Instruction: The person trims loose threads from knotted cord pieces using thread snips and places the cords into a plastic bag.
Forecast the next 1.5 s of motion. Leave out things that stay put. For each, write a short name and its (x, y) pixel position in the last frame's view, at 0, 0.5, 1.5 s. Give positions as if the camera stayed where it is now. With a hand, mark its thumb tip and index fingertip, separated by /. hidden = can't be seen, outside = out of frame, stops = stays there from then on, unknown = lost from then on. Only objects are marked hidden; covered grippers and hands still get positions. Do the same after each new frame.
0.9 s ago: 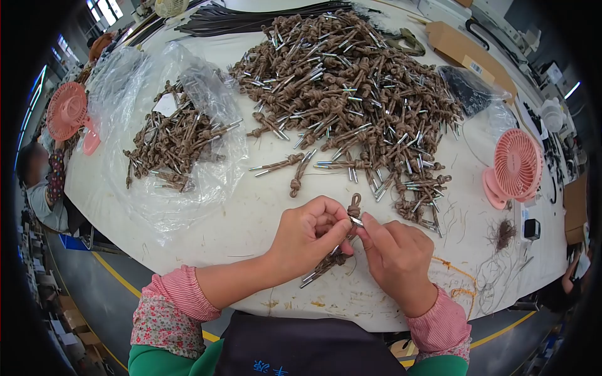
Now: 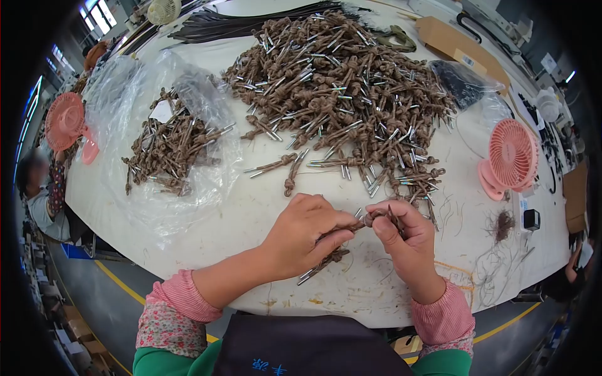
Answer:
black thread snips: (395, 222) (348, 263) (377, 242)
brown knotted cord with metal tips: hidden (338, 232) (352, 237)
left hand: (338, 227)/(349, 209) (259, 151)/(275, 140) (344, 242)/(350, 235)
right hand: (382, 217)/(380, 203) (356, 263)/(346, 247) (362, 246)/(369, 237)

